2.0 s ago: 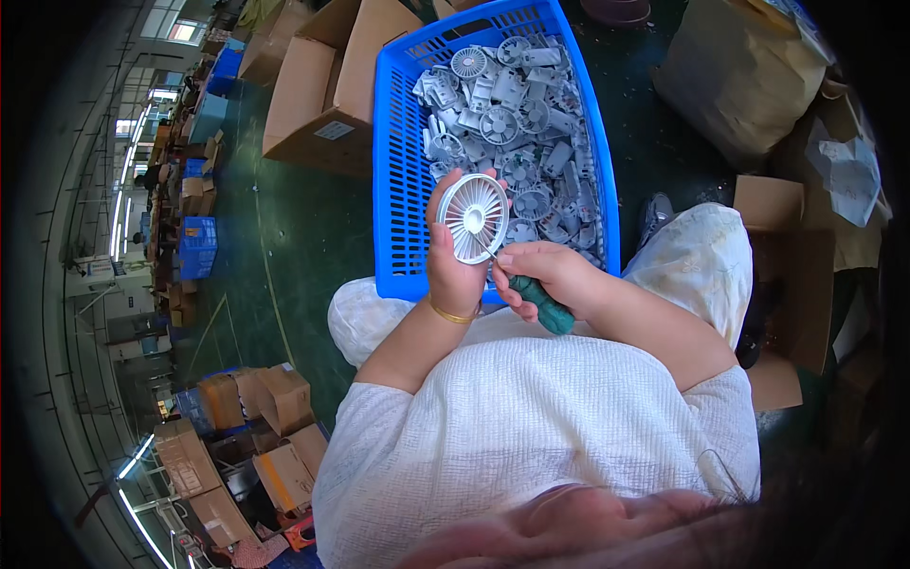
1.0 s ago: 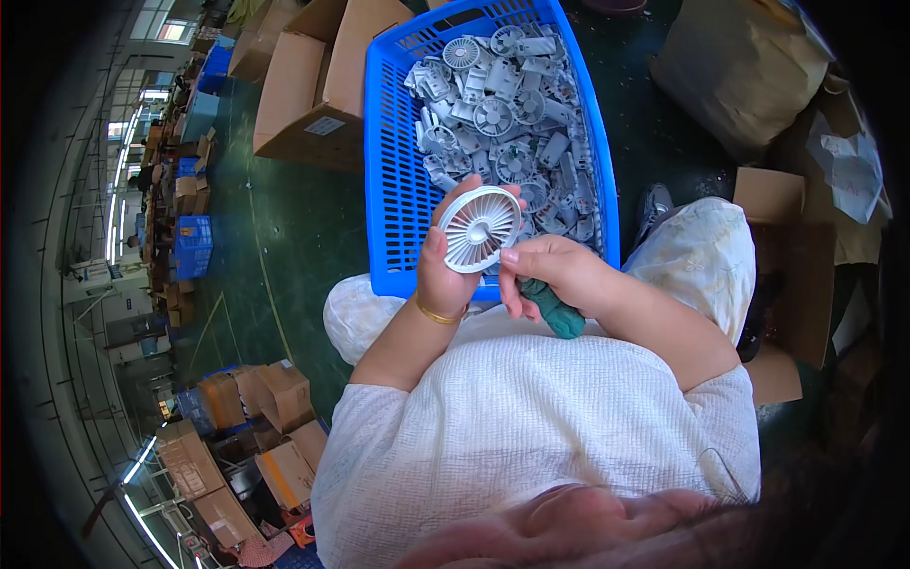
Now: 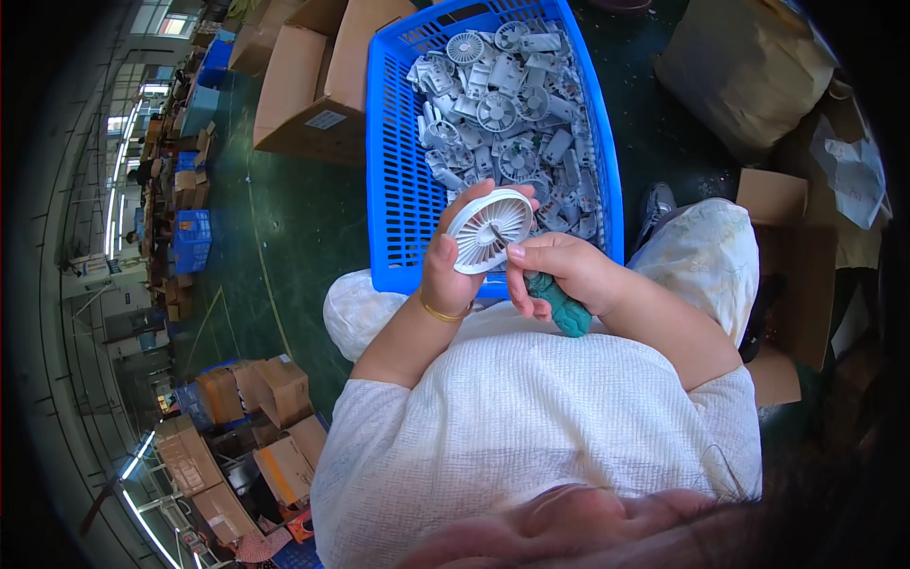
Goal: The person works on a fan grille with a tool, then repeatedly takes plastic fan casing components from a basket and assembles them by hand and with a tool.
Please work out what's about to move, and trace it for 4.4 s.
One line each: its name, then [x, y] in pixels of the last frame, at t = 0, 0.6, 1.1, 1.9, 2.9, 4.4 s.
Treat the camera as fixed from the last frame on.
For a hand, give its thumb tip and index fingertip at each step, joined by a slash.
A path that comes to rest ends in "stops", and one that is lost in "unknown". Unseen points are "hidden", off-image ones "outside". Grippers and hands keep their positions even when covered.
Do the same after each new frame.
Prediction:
round white fan grille: [489, 230] [484, 223] [485, 213] [502, 218] [488, 212] [505, 195]
green-handled pick tool: [556, 302] [557, 301] [551, 302] [561, 298] [567, 304] [570, 266]
left hand: [437, 237]/[488, 177] [438, 213]/[491, 170] [434, 205]/[484, 160] [474, 203]/[510, 175] [463, 183]/[508, 173] [452, 185]/[480, 172]
right hand: [513, 245]/[521, 297] [507, 248]/[523, 288] [504, 256]/[505, 275] [509, 257]/[513, 277] [511, 255]/[519, 273] [527, 209]/[531, 199]

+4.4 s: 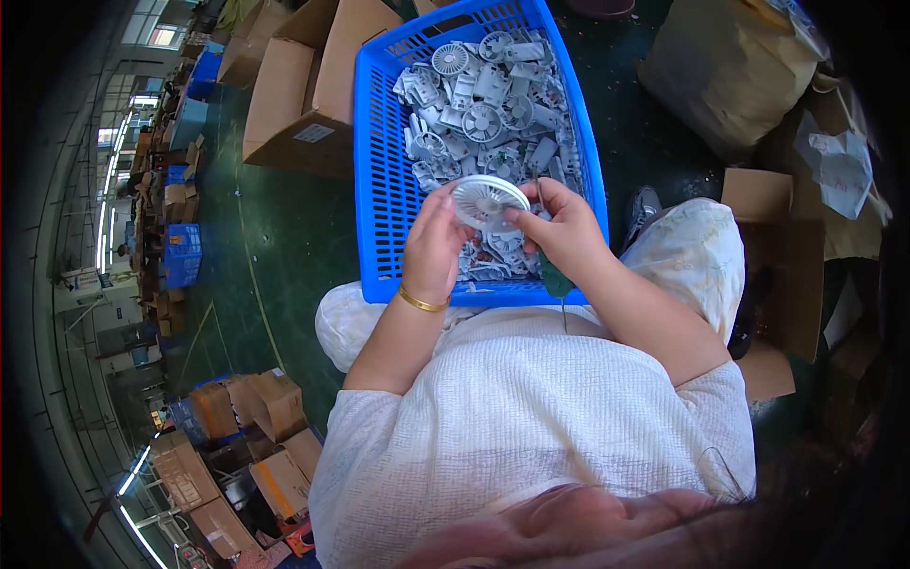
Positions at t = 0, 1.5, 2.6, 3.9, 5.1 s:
green-handled pick tool: [555, 270] [557, 269] [558, 265] [662, 43] [559, 177]
small shiny hub cap: hidden [490, 219] [436, 179] hidden hidden
left hand: [438, 195]/[465, 182] [495, 232]/[487, 210] [442, 191]/[431, 165] [477, 234]/[487, 223] [496, 200]/[491, 194]
right hand: [511, 216]/[515, 206] [516, 216]/[515, 189] [519, 208]/[519, 184] outside [551, 127]/[544, 119]

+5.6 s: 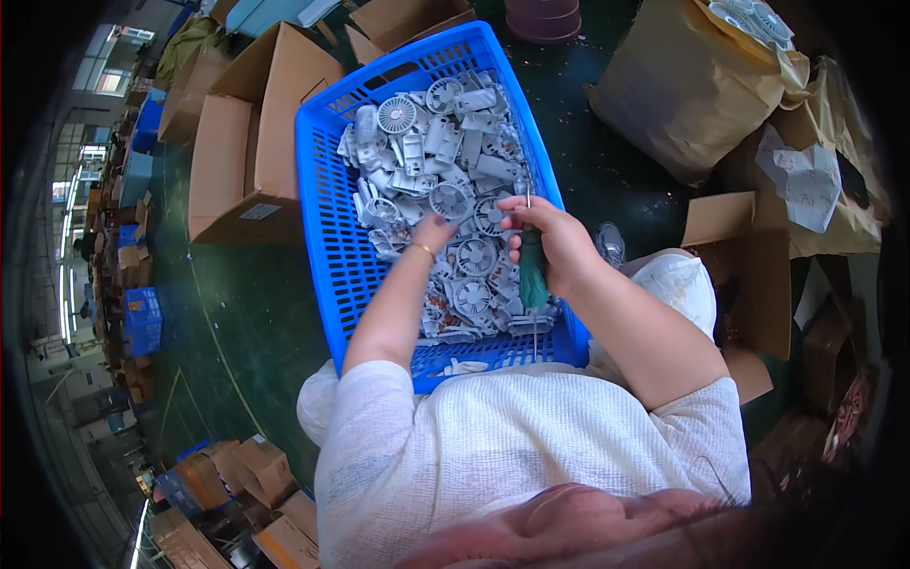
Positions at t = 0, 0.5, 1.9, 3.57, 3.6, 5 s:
green-handled pick tool: [532, 266] [524, 281] [528, 283] [644, 491] [645, 489] [507, 305]
white plastic fan handle casing: hidden hidden hidden [456, 318] [455, 318] [421, 332]
left hand: [457, 228]/[440, 220] [448, 242]/[445, 235] [431, 248]/[433, 243] [430, 305]/[480, 295] [428, 305]/[481, 295] [396, 301]/[411, 300]
right hand: [520, 210]/[504, 206] [507, 224]/[494, 224] [510, 225]/[495, 226] [627, 525]/[591, 563] [630, 524]/[595, 561] [477, 267]/[451, 254]

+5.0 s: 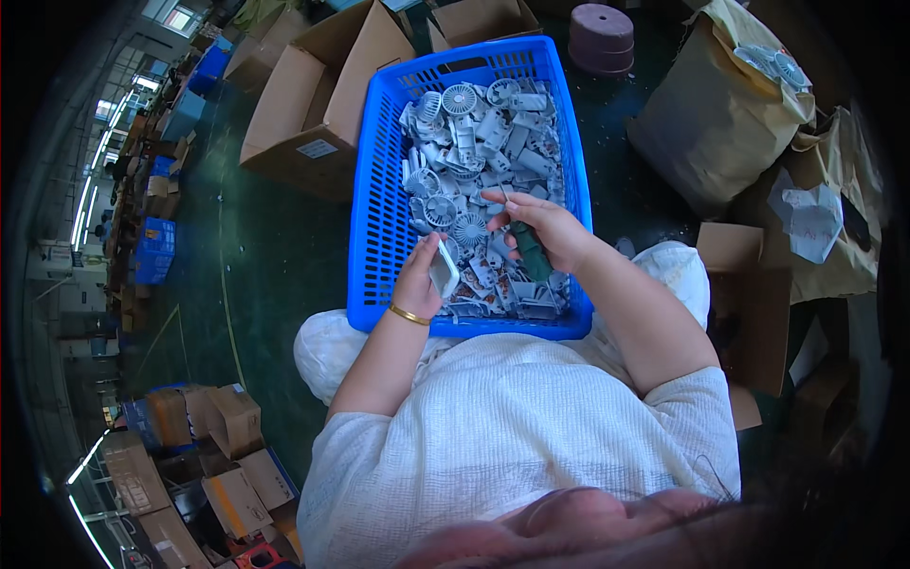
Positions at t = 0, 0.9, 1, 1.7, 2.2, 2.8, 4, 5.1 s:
green-handled pick tool: [529, 250] [495, 242] [496, 242] [498, 236] [489, 231] [493, 230] [495, 241] [505, 231]
white plastic fan handle casing: [444, 269] [463, 251] [464, 250] [465, 242] [464, 240] [464, 239] [478, 237] [482, 239]
left hand: [430, 233]/[442, 239] [474, 253]/[469, 226] [475, 253]/[469, 226] [476, 252]/[465, 225] [472, 251]/[461, 222] [471, 252]/[465, 218] [485, 248]/[481, 211] [494, 249]/[479, 200]
right hand: [511, 207]/[489, 198] [508, 250]/[504, 244] [508, 251]/[503, 245] [515, 250]/[503, 243] [509, 257]/[497, 231] [514, 254]/[500, 236] [512, 260]/[505, 250] [522, 246]/[513, 243]

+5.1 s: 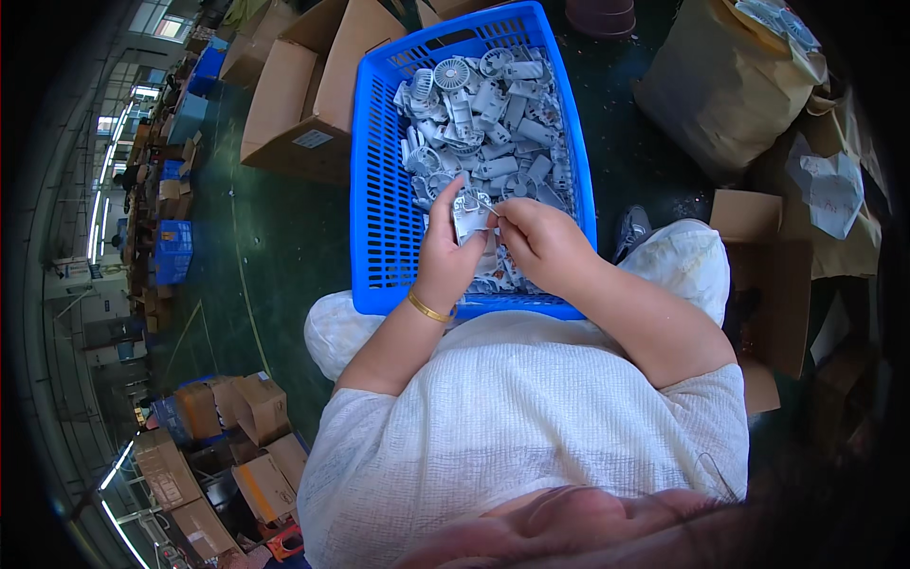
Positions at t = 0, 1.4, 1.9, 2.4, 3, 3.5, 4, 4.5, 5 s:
green-handled pick tool: [492, 211] [559, 195] [549, 202] [536, 211] [486, 199] [488, 209] [496, 193] [504, 190] [546, 205]
white plastic fan handle casing: hidden hidden hidden [471, 210] [449, 211] [461, 216] [466, 222] [292, 89] hidden
left hand: [485, 229]/[465, 179] [554, 281]/[567, 271] [531, 272]/[539, 256] [463, 219]/[464, 200] [456, 217]/[446, 191] [466, 226]/[455, 196] [469, 231]/[473, 213] [355, 127]/[364, 131] [556, 276]/[574, 264]
right hand: [511, 225]/[502, 222] [548, 146]/[531, 148] [537, 155]/[520, 157] [514, 169]/[503, 176] [503, 210]/[496, 208] [502, 219]/[497, 215] [511, 208]/[505, 211] [514, 200]/[506, 206] [529, 155]/[517, 160]

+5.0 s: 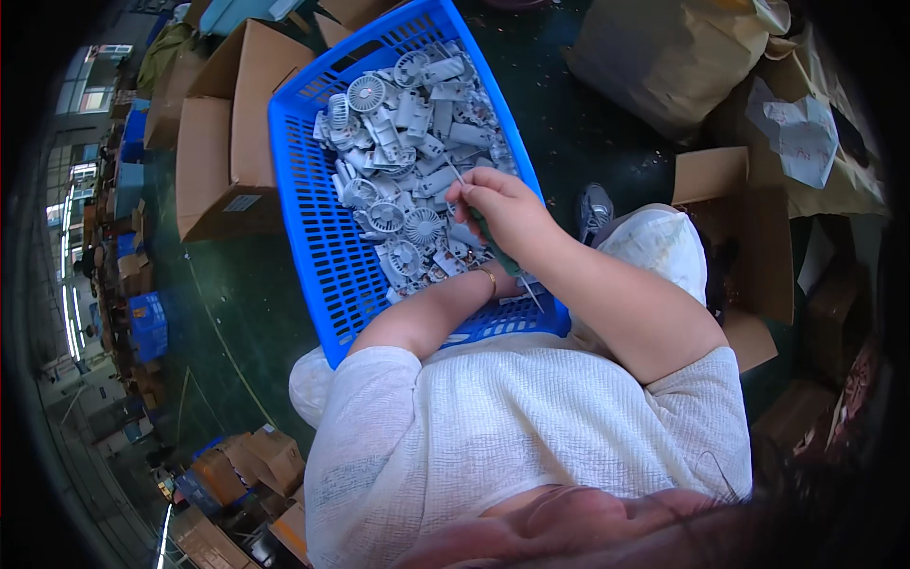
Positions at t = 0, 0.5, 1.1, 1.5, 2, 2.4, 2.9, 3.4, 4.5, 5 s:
green-handled pick tool: [493, 242] [488, 241] [445, 229] [452, 216] [438, 239] [436, 245] [434, 252] [432, 259] hidden hidden
white plastic fan handle casing: hidden hidden [395, 248] [418, 264] [413, 261] [413, 265] [410, 257] [408, 260] [399, 257] [188, 134]
left hand: [523, 279]/[539, 262] [506, 268]/[515, 246] [416, 252]/[401, 230] [414, 266]/[404, 245] [418, 269]/[401, 246] [420, 272]/[397, 246] [418, 264]/[403, 241] [412, 270]/[389, 245] [401, 264]/[398, 254] [357, 167]/[354, 161]
right hand: [463, 189]/[451, 199] [460, 193]/[447, 203] [438, 250]/[442, 230] [442, 245]/[443, 228] [451, 258]/[452, 243] [445, 263]/[450, 257] [448, 237]/[453, 232] [442, 260]/[448, 256] [452, 242]/[457, 238] [451, 205]/[455, 212]

